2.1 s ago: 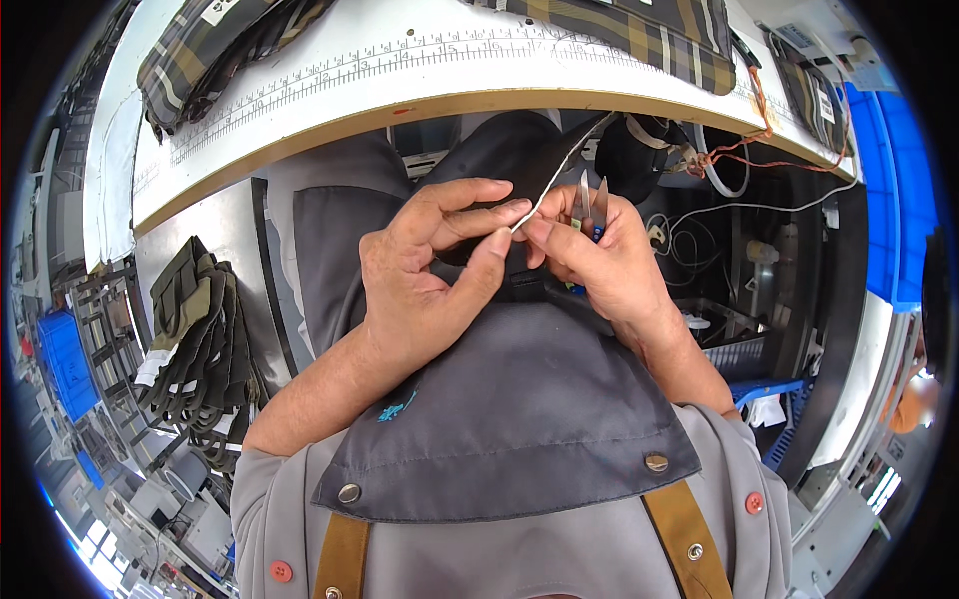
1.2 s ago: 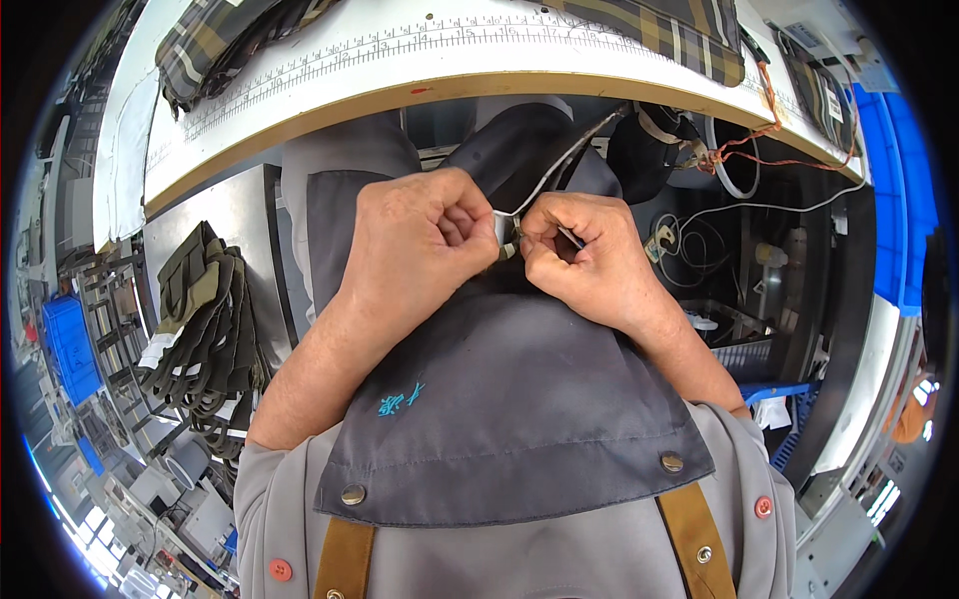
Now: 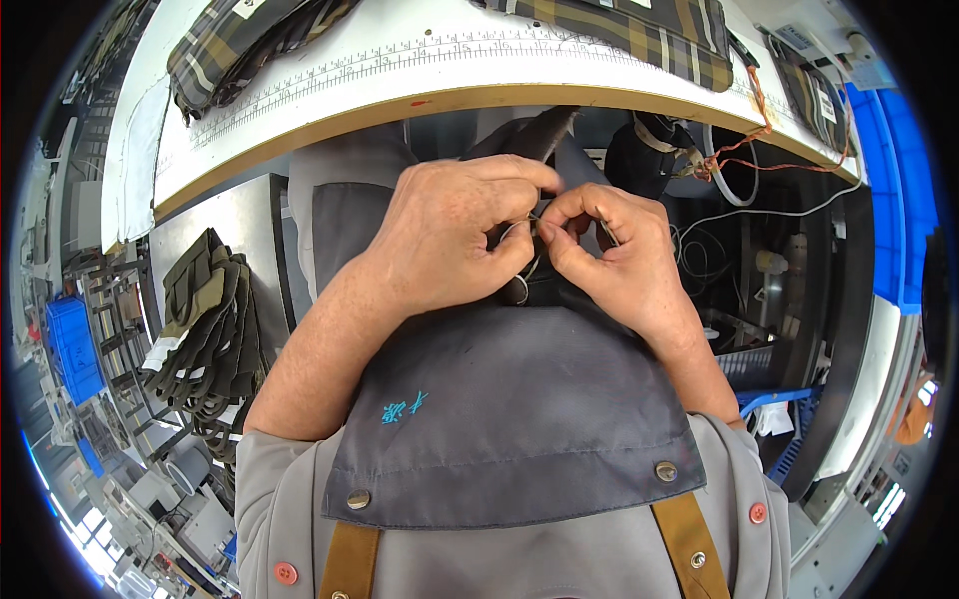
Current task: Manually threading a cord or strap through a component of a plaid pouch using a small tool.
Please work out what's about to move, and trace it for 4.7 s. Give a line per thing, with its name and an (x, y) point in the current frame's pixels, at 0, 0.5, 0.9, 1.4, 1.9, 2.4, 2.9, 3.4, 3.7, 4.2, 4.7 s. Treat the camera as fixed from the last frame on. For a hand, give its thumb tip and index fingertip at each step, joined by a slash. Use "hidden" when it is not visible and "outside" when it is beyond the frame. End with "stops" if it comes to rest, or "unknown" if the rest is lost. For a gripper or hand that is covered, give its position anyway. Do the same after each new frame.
plaid pouch panel with white lining: (532, 232) (550, 226) (556, 223) (553, 237) (554, 256) (559, 265) (561, 257) (558, 250) (565, 246) (564, 260) (563, 259)
small thread snips: (605, 231) (627, 226) (591, 259) (586, 249) (590, 248) (595, 247) (621, 243) (609, 252) (620, 231) (602, 246) (601, 245)
left hand: (510, 219)/(493, 224) (534, 210)/(525, 205) (532, 222)/(531, 216) (532, 227)/(533, 219) (534, 230)/(535, 223) (541, 240)/(544, 231) (540, 238)/(544, 230) (533, 236)/(523, 230) (540, 229)/(540, 221) stops
right hand: (550, 229)/(556, 222) (575, 232)/(597, 198) (580, 281)/(580, 233) (572, 263)/(574, 236) unknown

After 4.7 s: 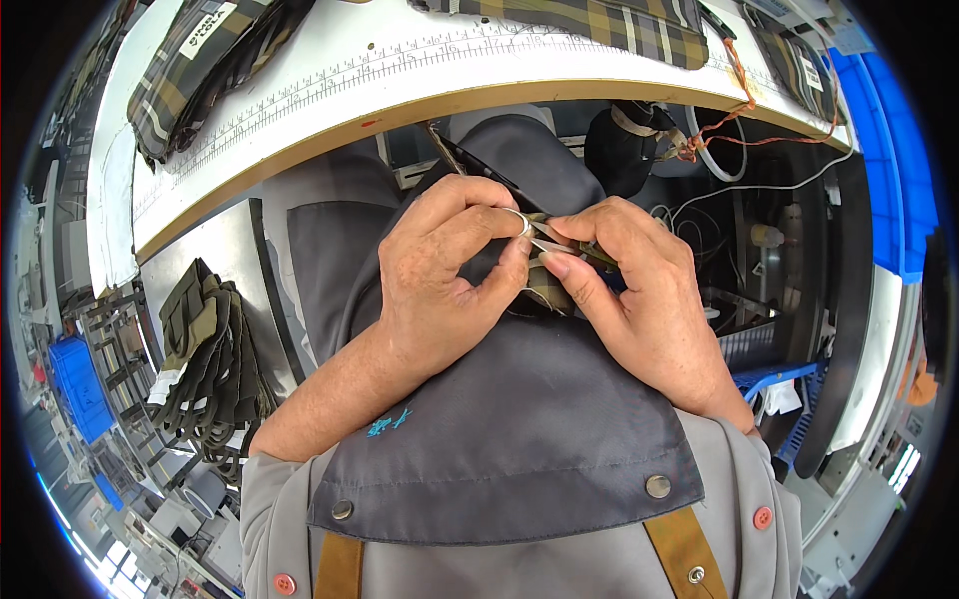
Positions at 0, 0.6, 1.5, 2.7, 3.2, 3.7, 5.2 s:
small thread snips: (578, 249) (581, 249) (599, 253) (635, 229) (570, 254) (564, 252) (622, 217)
left hand: (513, 240)/(512, 230) (520, 250)/(521, 238) (523, 250)/(520, 243) (494, 228)/(493, 225) (494, 245)/(497, 239) (498, 246)/(497, 244) (499, 248)/(490, 245)
right hand: (554, 261)/(567, 234) (559, 259)/(567, 241) (558, 246)/(563, 215) (594, 256)/(600, 213) (544, 268)/(548, 238) (542, 265)/(542, 240) (567, 208)/(577, 197)

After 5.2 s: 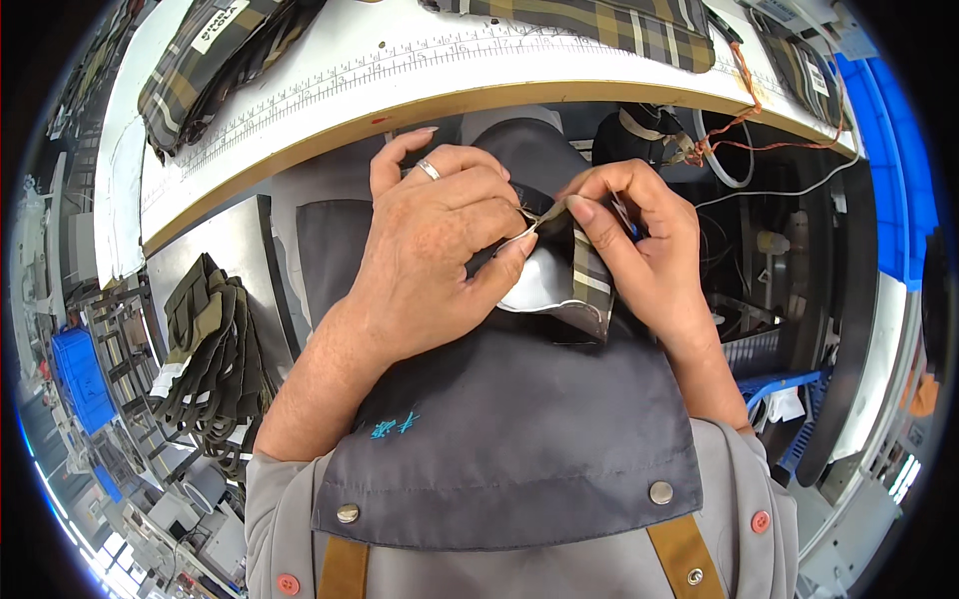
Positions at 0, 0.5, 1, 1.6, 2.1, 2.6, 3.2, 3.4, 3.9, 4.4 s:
plaid pouch panel with white lining: (554, 264) (540, 281) (540, 283) (554, 293) (559, 251) (549, 272) (539, 276) (535, 277) (537, 281) (544, 285)
small thread snips: (629, 219) (582, 248) (582, 249) (589, 247) (642, 215) (629, 240) (582, 245) (578, 244) (577, 245) (586, 247)
left hand: (507, 247)/(499, 244) (504, 244)/(505, 240) (507, 246)/(503, 247) (517, 258)/(516, 261) (500, 253)/(494, 252) (499, 239)/(501, 225) (506, 235)/(498, 234) (510, 238)/(501, 239) (516, 243)/(510, 243) (529, 254)/(516, 261)
right hand: (575, 209)/(585, 198) (559, 264)/(562, 236) (555, 265)/(555, 237) (557, 261)/(558, 238) (615, 211)/(610, 187) (583, 235)/(581, 218) (557, 254)/(555, 225) (549, 256)/(544, 228) (546, 258)/(543, 232) (548, 254)/(548, 240)

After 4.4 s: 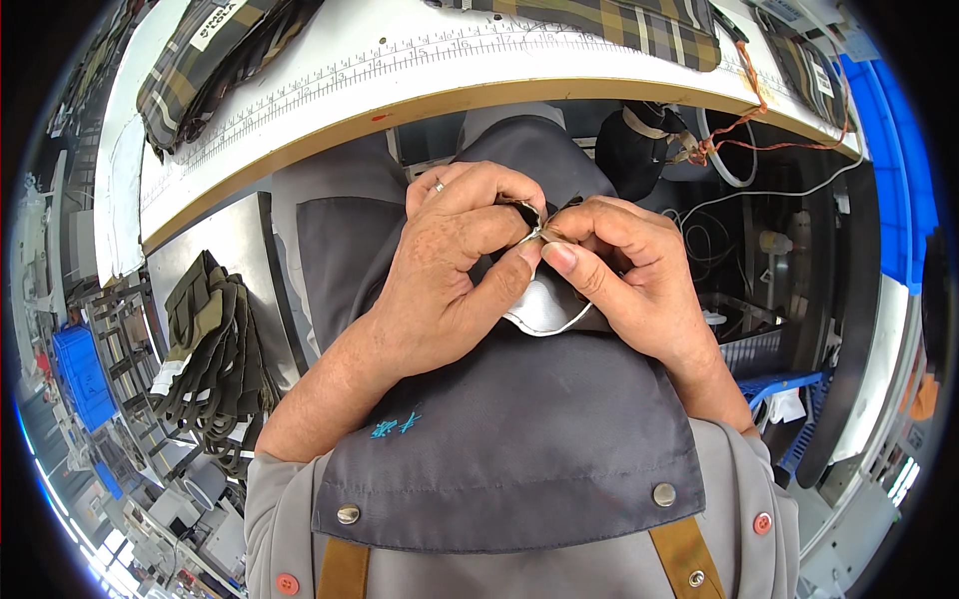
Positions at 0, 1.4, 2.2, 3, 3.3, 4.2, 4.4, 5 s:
plaid pouch panel with white lining: (544, 285) (531, 258) (532, 272) (543, 261) (542, 228) (554, 214) (550, 231) (548, 223)
small thread snips: (587, 246) (620, 262) (549, 230) (620, 242) (658, 216) (663, 276) (605, 250) (585, 244)
left hand: (529, 252)/(516, 260) (498, 218)/(486, 220) (490, 223)/(490, 223) (508, 232)/(500, 230) (482, 231)/(470, 225) (490, 218)/(488, 216) (499, 233)/(499, 233) (504, 239)/(499, 234)
right hand: (549, 253)/(548, 239) (573, 273)/(593, 211) (537, 241)/(534, 221) (582, 219)/(580, 197) (602, 189)/(608, 171) (593, 297)/(616, 225) (574, 290)/(575, 225) (561, 269)/(550, 214)

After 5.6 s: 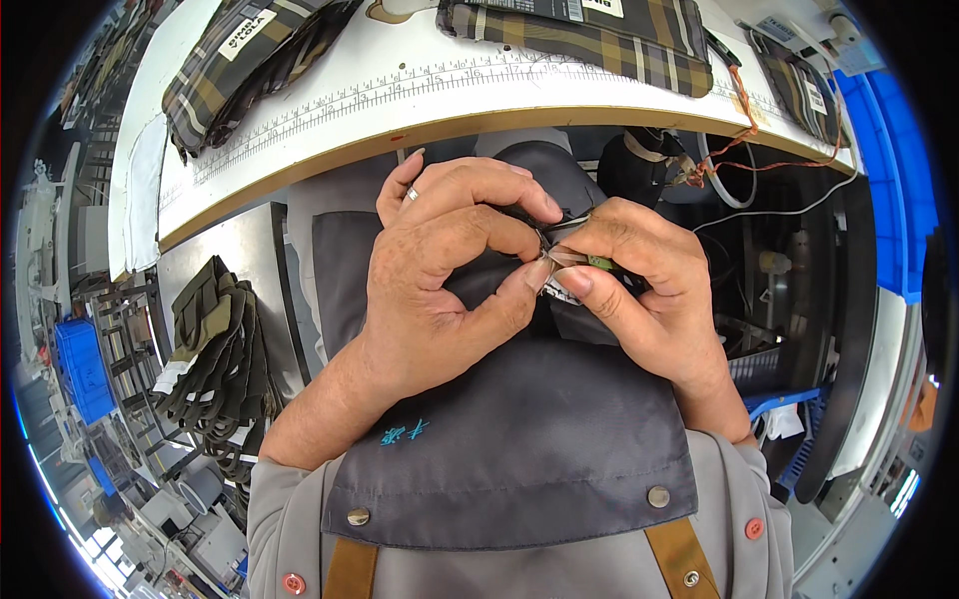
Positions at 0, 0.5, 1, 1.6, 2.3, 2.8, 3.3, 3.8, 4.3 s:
plaid pouch panel with white lining: (554, 247) (556, 243) (536, 232) (538, 255) (544, 245) (549, 244) (542, 231) (544, 239) (526, 228)
small thread snips: (590, 261) (640, 273) (627, 259) (583, 252) (580, 254) (621, 258) (647, 256) (666, 247) (610, 238)
left hand: (522, 273)/(513, 265) (522, 274)/(519, 260) (522, 253)/(494, 245) (508, 242)/(498, 243) (517, 257)/(509, 255) (527, 265)/(520, 262) (505, 251)/(484, 238) (501, 227)/(487, 237) (505, 221)/(497, 228)
right hand: (561, 277)/(556, 247) (585, 252)/(584, 232) (575, 251)/(576, 234) (554, 276)/(560, 231) (552, 268)/(551, 237) (575, 250)/(578, 214) (584, 242)/(596, 225) (594, 229)/(610, 194) (554, 215)/(554, 197)

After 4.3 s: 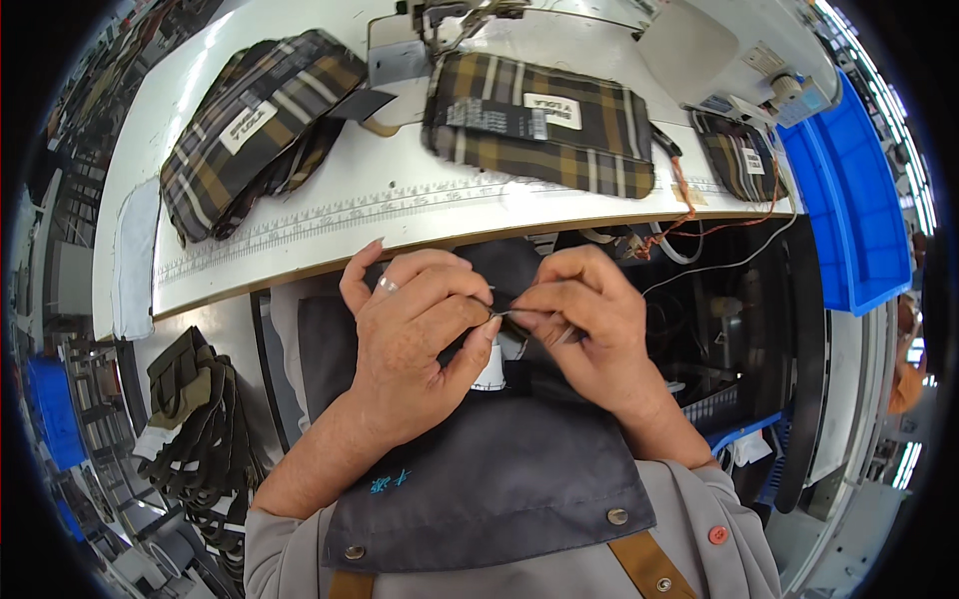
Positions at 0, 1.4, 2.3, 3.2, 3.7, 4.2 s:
plaid pouch panel with white lining: (501, 326) (503, 343) (504, 334) (480, 309) (490, 296) (492, 295)
small thread snips: (569, 329) (548, 320) (598, 302) (489, 299) (493, 287) (500, 285)
left hand: (483, 321)/(477, 328) (470, 338)/(459, 340) (478, 350)/(454, 352) (452, 299)/(450, 301) (462, 302)/(458, 302) (473, 305)/(465, 310)
right hand: (523, 312)/(523, 299) (502, 341)/(497, 311) (539, 304)/(546, 296) (489, 307)/(488, 303) (493, 298)/(492, 300) (508, 286)/(499, 317)

